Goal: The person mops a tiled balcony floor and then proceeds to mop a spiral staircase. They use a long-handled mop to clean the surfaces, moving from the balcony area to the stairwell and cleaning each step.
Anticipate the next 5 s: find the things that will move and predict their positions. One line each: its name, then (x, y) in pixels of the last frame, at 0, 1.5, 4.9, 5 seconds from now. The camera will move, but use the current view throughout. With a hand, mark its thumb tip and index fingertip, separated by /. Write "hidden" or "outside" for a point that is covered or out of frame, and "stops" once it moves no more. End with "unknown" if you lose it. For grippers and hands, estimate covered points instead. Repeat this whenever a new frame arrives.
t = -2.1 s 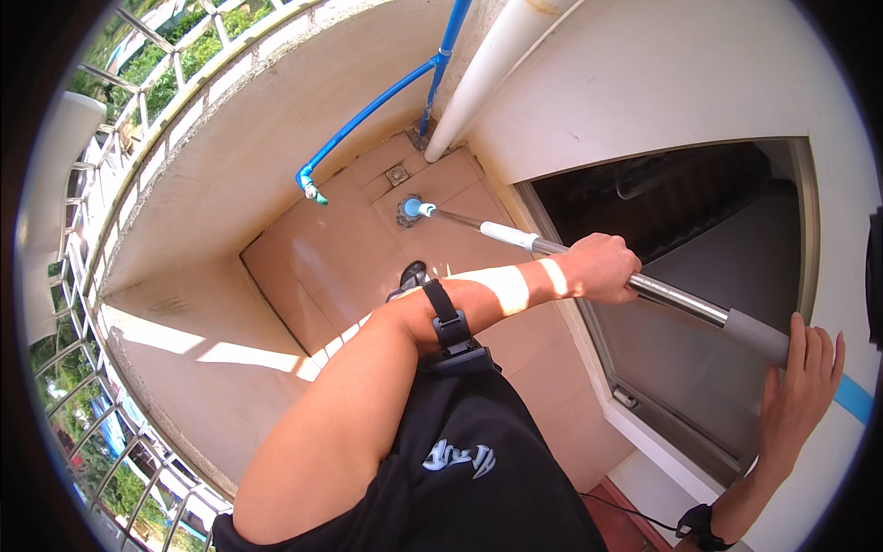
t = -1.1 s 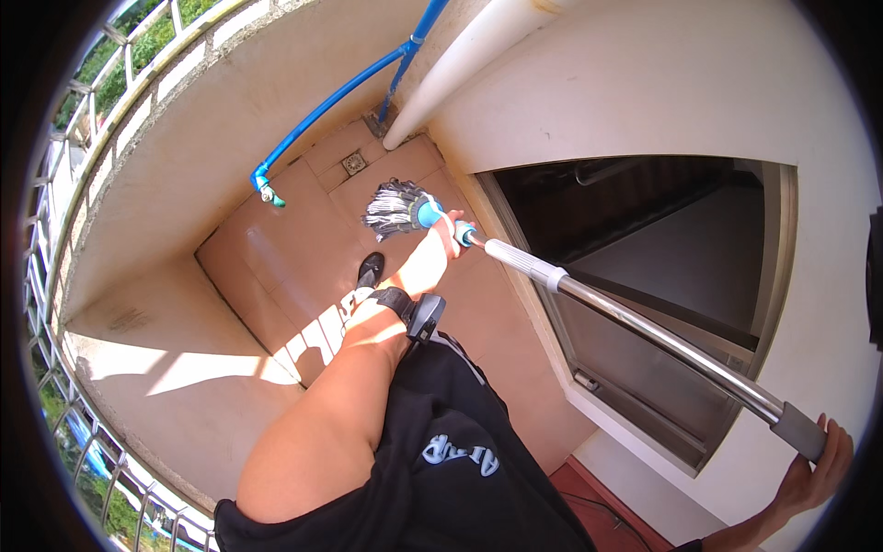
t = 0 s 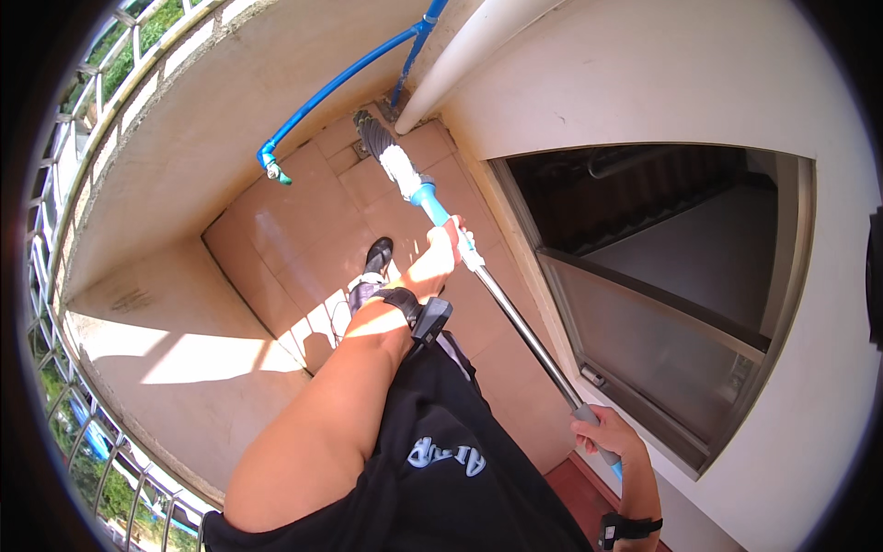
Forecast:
long-handled string mop with blue grip: (491, 286) (507, 287) (461, 288) (462, 287)
right hand: (574, 423)/(581, 416) (501, 288)/(508, 259) (439, 288)/(448, 283) (440, 284)/(447, 279)

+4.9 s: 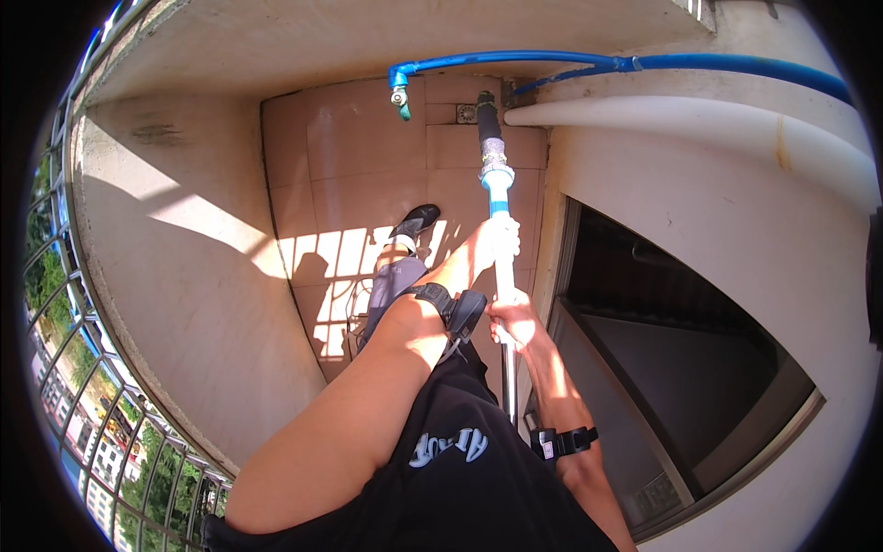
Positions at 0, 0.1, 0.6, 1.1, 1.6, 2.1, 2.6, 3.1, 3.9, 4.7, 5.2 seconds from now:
long-handled string mop with blue grip: (506, 320) (508, 320) (498, 338) (497, 342) (500, 331) (500, 328) (504, 330) (504, 334) (515, 328) (576, 378) (555, 425)
right hand: (486, 308)/(497, 309) (489, 305)/(499, 305) (479, 323)/(489, 320) (485, 340)/(491, 336) (484, 338)/(493, 338) (485, 339)/(491, 336) (490, 342)/(493, 335) (490, 346)/(493, 338) (500, 335)/(508, 337) (573, 356)/(577, 356) (567, 399)/(573, 397)

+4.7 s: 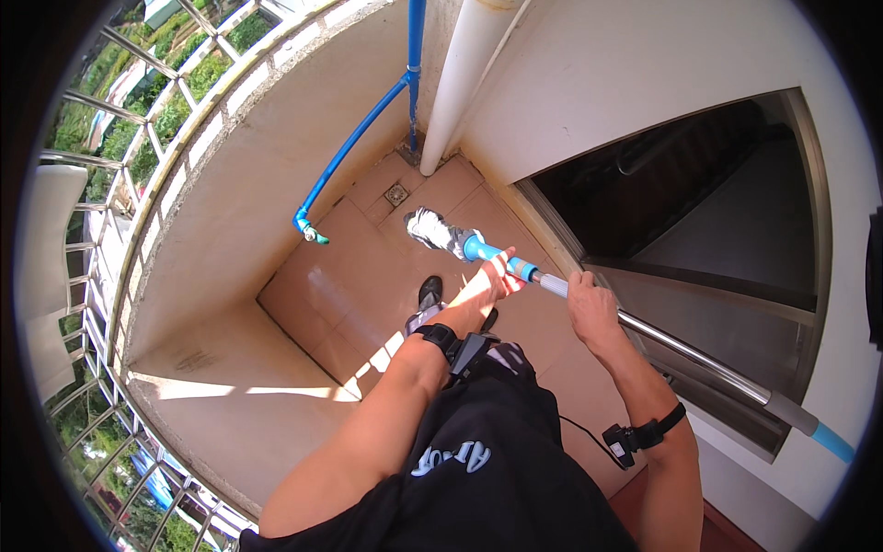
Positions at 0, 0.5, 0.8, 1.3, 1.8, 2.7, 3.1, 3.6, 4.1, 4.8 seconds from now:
long-handled string mop with blue grip: (607, 309) (623, 360) (640, 385) (637, 444) (622, 471) (574, 509) outside outside outside (625, 550)
left hand: (509, 247)/(513, 259) (549, 285)/(549, 297) (559, 300)/(557, 313) (579, 348)/(572, 359) (595, 400)/(585, 412) (607, 415)/(594, 419) (603, 464)/(592, 467) (586, 515)/(575, 514) (590, 511)/(584, 511) (648, 471)/(642, 467)
right hand: (576, 294)/(580, 292) (602, 332)/(605, 326) (624, 367)/(627, 360) (635, 431)/(639, 427) (627, 475)/(634, 469) (605, 508)/(609, 508) outside outside outside (624, 549)/(624, 549)

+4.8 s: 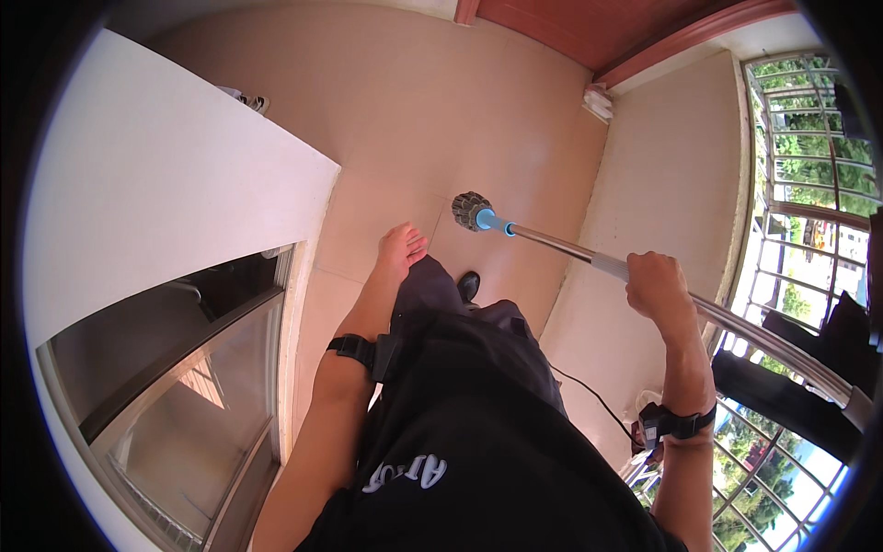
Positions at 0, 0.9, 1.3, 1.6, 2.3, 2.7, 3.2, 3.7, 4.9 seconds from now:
long-handled string mop with blue grip: (642, 277) (545, 271) (529, 229) (485, 166) (467, 44) outside (396, 40) (284, 3) (174, 14)
left hand: (410, 225)/(412, 227) (355, 48)/(350, 59) (410, 0)/(401, 12) outside outside/(470, 10) (374, 32)/(395, 54) (382, 56)/(379, 70) (289, 15)/(290, 17) (208, 13)/(207, 15)
right hand: (636, 291)/(638, 284) (534, 279)/(539, 284) (503, 246)/(504, 254) (418, 150)/(414, 159) outside outside outside unknown

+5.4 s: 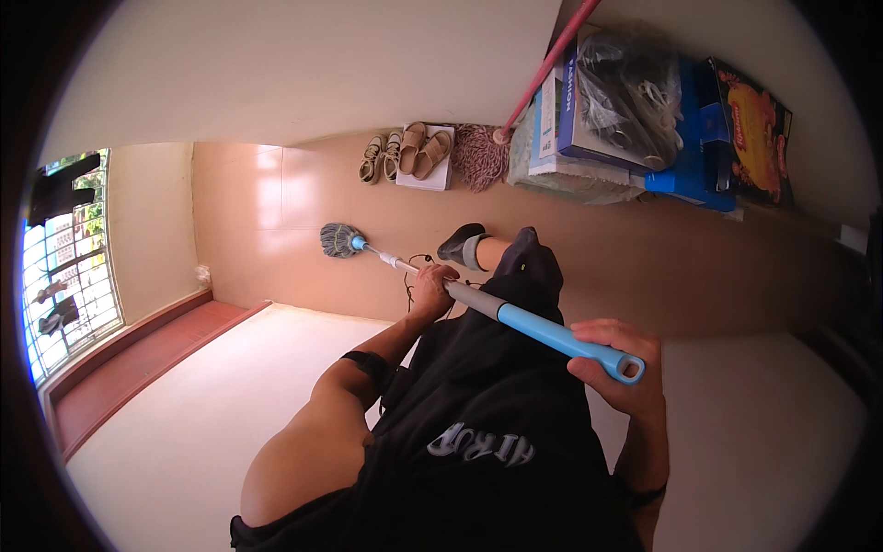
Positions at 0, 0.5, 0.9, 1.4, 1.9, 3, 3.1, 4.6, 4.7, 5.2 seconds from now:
long-handled string mop with blue grip: (413, 270) (563, 250) (680, 240) (754, 287) (804, 262) (848, 280) (848, 280) (867, 270) stops
left hand: (452, 285)/(453, 280) (572, 270)/(575, 264) (666, 270)/(666, 262) (721, 289)/(720, 285) (779, 275)/(780, 269) (829, 287)/(829, 283) (830, 286)/(829, 282) (856, 266)/(855, 264) (856, 266)/(856, 264) (861, 261)/(860, 257)
right hand: (566, 367)/(581, 337) (744, 309)/(743, 284) (820, 294)/(816, 277) (832, 304)/(832, 294) (859, 285)/(858, 278) unknown

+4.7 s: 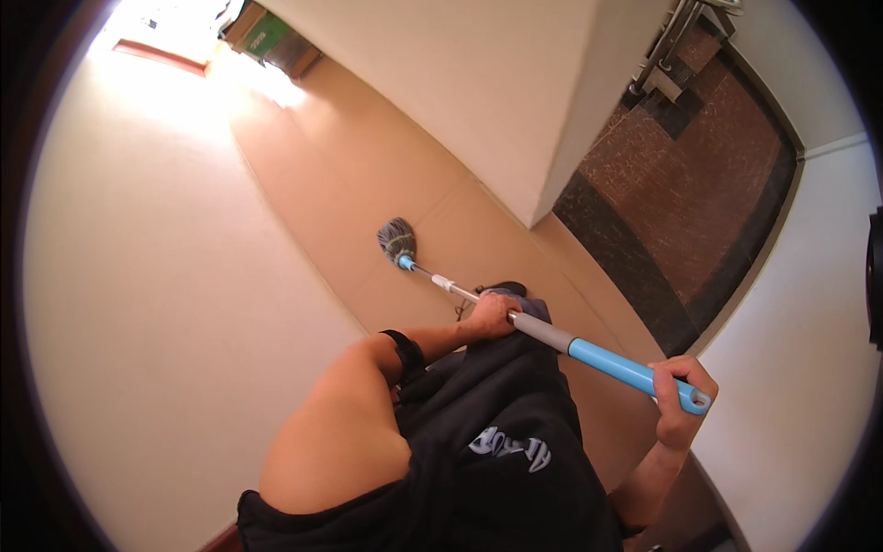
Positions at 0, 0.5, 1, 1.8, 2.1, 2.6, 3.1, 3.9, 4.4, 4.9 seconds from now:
long-handled string mop with blue grip: (466, 294) (502, 302) (504, 269) (686, 306) (697, 206) (678, 123) (675, 89) (572, 40) (550, 51) (561, 30)
left hand: (516, 322)/(518, 317) (544, 323)/(550, 312) (521, 279)/(522, 275) (689, 274)/(682, 278) (701, 183)/(697, 188) (672, 92)/(673, 105) (673, 40)/(668, 46) unknown
right hand: (662, 372)/(661, 371) (726, 372)/(725, 363) (685, 371)/(690, 346) (833, 189)/(822, 176) unknown

